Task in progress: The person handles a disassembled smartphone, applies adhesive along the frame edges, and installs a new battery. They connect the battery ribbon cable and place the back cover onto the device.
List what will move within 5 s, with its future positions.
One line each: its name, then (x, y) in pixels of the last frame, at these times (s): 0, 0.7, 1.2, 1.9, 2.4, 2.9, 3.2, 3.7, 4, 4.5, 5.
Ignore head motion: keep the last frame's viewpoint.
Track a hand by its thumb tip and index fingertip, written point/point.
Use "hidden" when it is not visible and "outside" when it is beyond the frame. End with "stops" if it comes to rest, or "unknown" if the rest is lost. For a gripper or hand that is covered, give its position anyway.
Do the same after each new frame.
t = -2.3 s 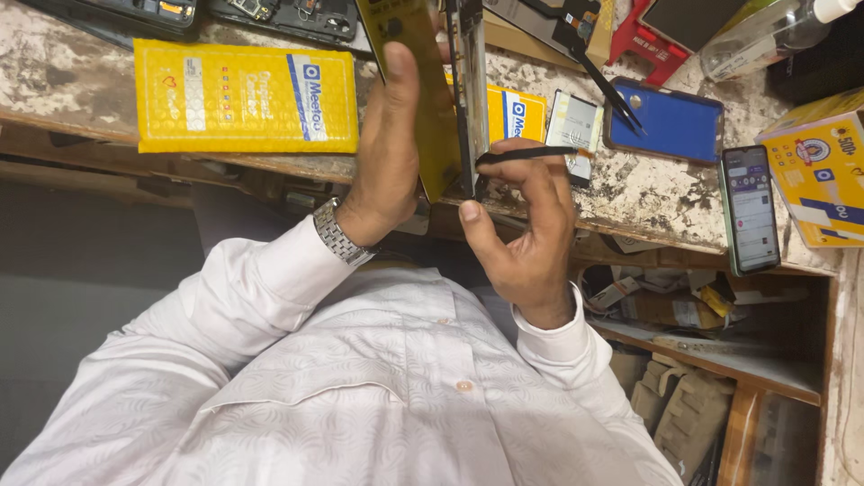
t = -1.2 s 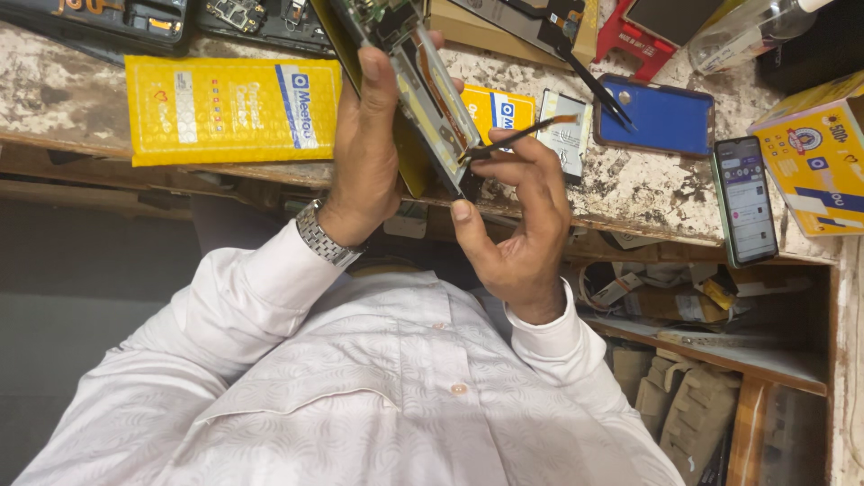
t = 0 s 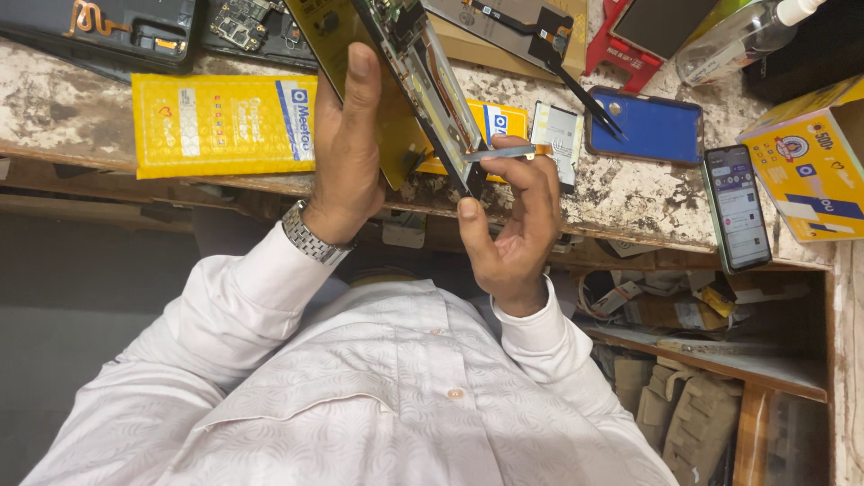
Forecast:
replacement phone screen with yellow film and ribbon cable: (358, 70) (323, 53) (332, 50) (317, 58) (308, 60) (322, 55) (371, 56) (364, 99) (346, 97) (247, 92) (305, 100)
phone frame with circuit board and grey inner plate: (427, 84) (512, 72) (459, 45) (444, 50) (431, 51) (431, 48) (421, 42) (344, 32) (347, 38) (400, 101) (429, 99)
left hand: (355, 65)/(370, 25) (287, 36)/outside (361, 55)/(350, 2) (383, 75)/(330, 8) (371, 69)/(328, 14) (412, 114)/(337, 17) (439, 133)/(352, 3) (403, 106)/(408, 76) (385, 103)/(386, 68) (97, 73)/(272, 6) (197, 67)/(356, 38)
right hand: (466, 199)/(490, 163) (534, 193)/(590, 167) (505, 170)/(523, 145) (503, 167)/(515, 150) (497, 164)/(511, 149) (487, 169)/(508, 147) (492, 162)/(505, 146) (418, 145)/(447, 124) (445, 151)/(468, 131) (477, 170)/(499, 158) (481, 180)/(493, 165)

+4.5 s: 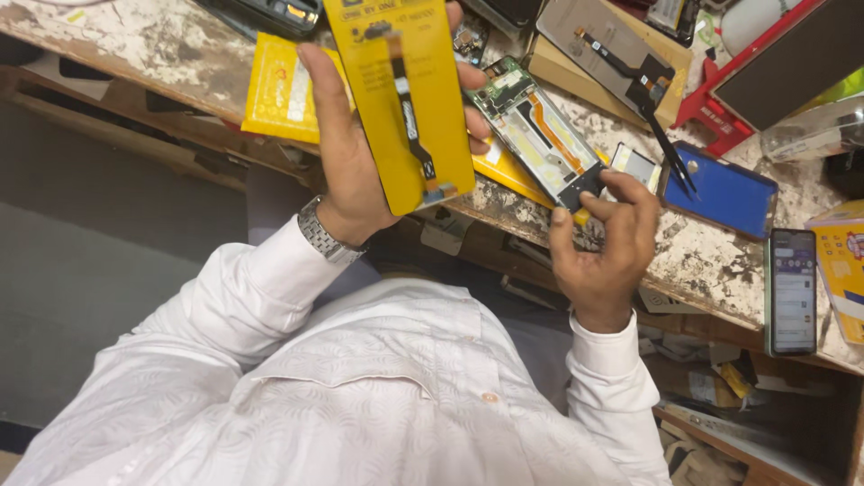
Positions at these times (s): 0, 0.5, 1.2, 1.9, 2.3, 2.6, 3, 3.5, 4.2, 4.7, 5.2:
replacement phone screen with yellow film and ribbon cable: (401, 94) (453, 113) (489, 136) (489, 148) (536, 147) (509, 297) (523, 233) (512, 189) (515, 187) (524, 173) (527, 171)
phone frame with circuit board and grey inner plate: (537, 135) (595, 140) stops
left hand: (297, 50)/(444, 28) (383, 66)/(509, 71) (427, 79)/(543, 93) (436, 49)/(464, 50) (409, 43)/(403, 65) (520, 175)/(562, 250) (528, 160)/(575, 217) (481, 113)/(558, 147) (492, 113)/(562, 156) (497, 101)/(569, 121) (497, 88)/(565, 119)
right hand: (562, 210)/(586, 204) (565, 219)/(581, 209) (533, 221)/(506, 202) (525, 234)/(511, 224) (613, 229)/(593, 220) (592, 269)/(575, 261) (649, 133)/(638, 128) (560, 197)/(578, 180) (553, 193)/(551, 176) (552, 197)/(564, 189) (553, 187)/(587, 147)

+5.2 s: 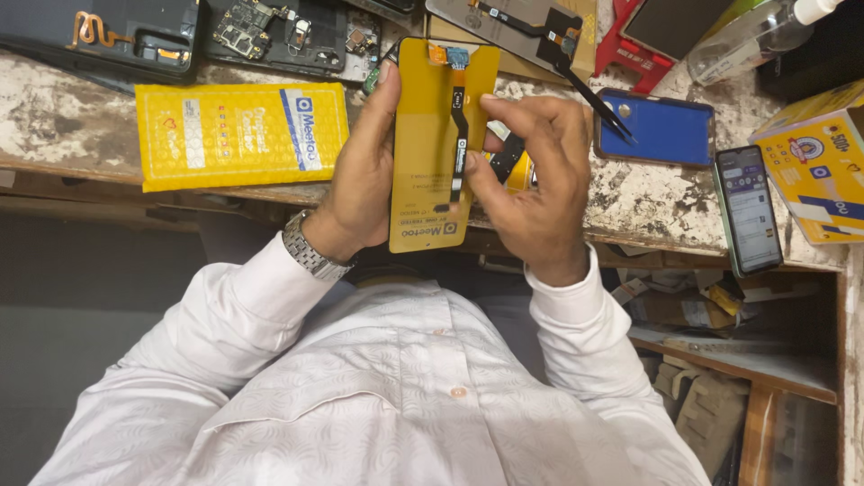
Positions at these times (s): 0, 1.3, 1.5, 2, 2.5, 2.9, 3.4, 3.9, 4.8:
replacement phone screen with yellow film and ribbon cable: (439, 146) (397, 95) (402, 98) (444, 125) (417, 210) (424, 249) (427, 250) (429, 250) (446, 253)
left hand: (379, 65)/(465, 79) (302, 33)/(423, 20) (305, 56)/(434, 30) (389, 80)/(380, 16) (405, 107)/(410, 104) (437, 159)/(443, 148) (441, 169)/(452, 157) (444, 172)/(448, 156) (457, 177)/(463, 164)
right hand: (473, 155)/(491, 105) (601, 147)/(625, 133) (482, 201)/(489, 147) (482, 221)/(496, 181) (491, 245)/(488, 198) (454, 158)/(458, 143) (459, 158)/(469, 153) (461, 161)/(466, 154) (475, 171)/(484, 160)

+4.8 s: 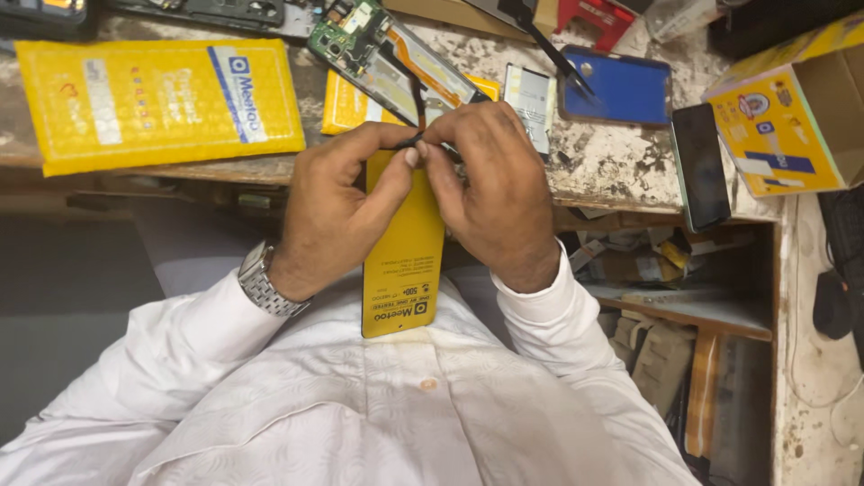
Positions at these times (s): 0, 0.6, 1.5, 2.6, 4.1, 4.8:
left hand: (411, 156)/(417, 141) (410, 171)/(412, 138) (411, 171)/(414, 142) (424, 180)/(435, 156) (417, 160)/(405, 187) (415, 172)/(398, 192)
right hand: (430, 149)/(440, 137) (428, 151)/(440, 144) (423, 152)/(433, 149) (604, 128)/(619, 109) (438, 163)/(438, 161) (435, 174)/(437, 168)

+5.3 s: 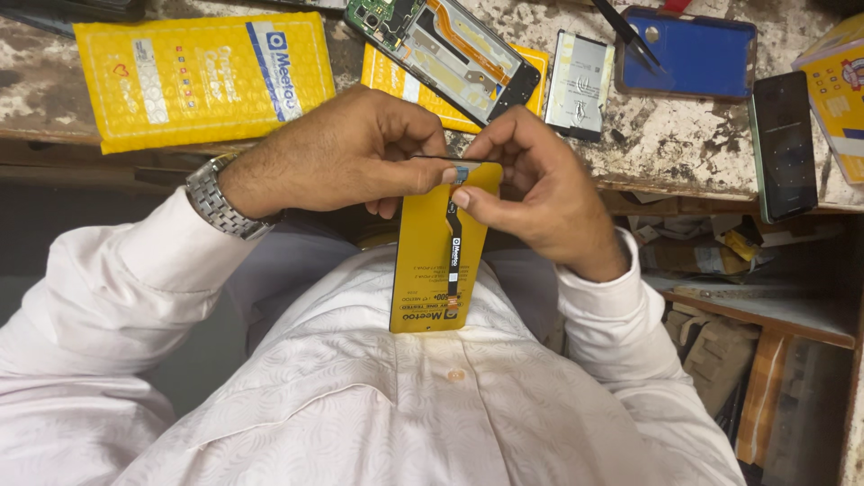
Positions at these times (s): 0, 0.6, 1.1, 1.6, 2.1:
replacement phone screen with yellow film and ribbon cable: (441, 243) (468, 153) (661, 129) (633, 78) (470, 67)
phone frame with circuit board and grey inner plate: (443, 51) (443, 51) (462, 63) outside (299, 38)
left hand: (447, 180)/(431, 187) (424, 91)/(421, 111) (440, 107)/(478, 31) (403, 34)/outside (197, 9)/outside
right hand: (461, 195)/(475, 153) (450, 251)/(505, 155) (613, 198)/(688, 146) (593, 156)/(657, 87) (483, 119)/(492, 33)

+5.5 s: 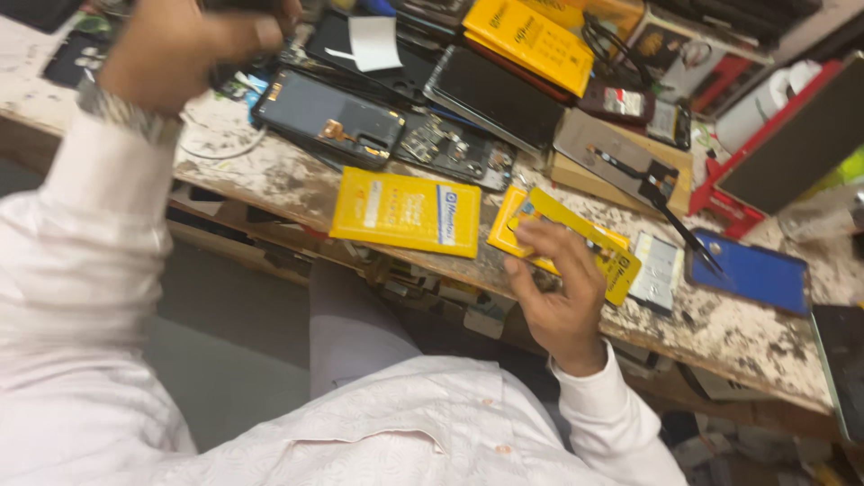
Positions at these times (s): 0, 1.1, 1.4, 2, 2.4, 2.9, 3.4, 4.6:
phone frame with circuit board and grey inner plate: (246, 24) (487, 282) (492, 282) (490, 280) (495, 281) (496, 275) (441, 235) (524, 308)
yellow glue tube with blue nozzle: hidden (594, 261) (587, 264) (590, 269) (596, 276) (594, 276) (698, 296) (641, 288)
left hand: (312, 83)/outside (495, 342)/(526, 249) (508, 338)/(532, 253) (497, 330)/(534, 257) (498, 324)/(539, 260) (507, 316)/(539, 253) (449, 273)/(475, 222) (487, 266)/(562, 296)
right hand: (511, 253)/(524, 226) (631, 266)/(608, 248) (632, 270)/(590, 257) (640, 268)/(584, 264) (620, 271)/(582, 270) (613, 270)/(580, 271) (711, 288)/(674, 285) (646, 290)/(625, 283)

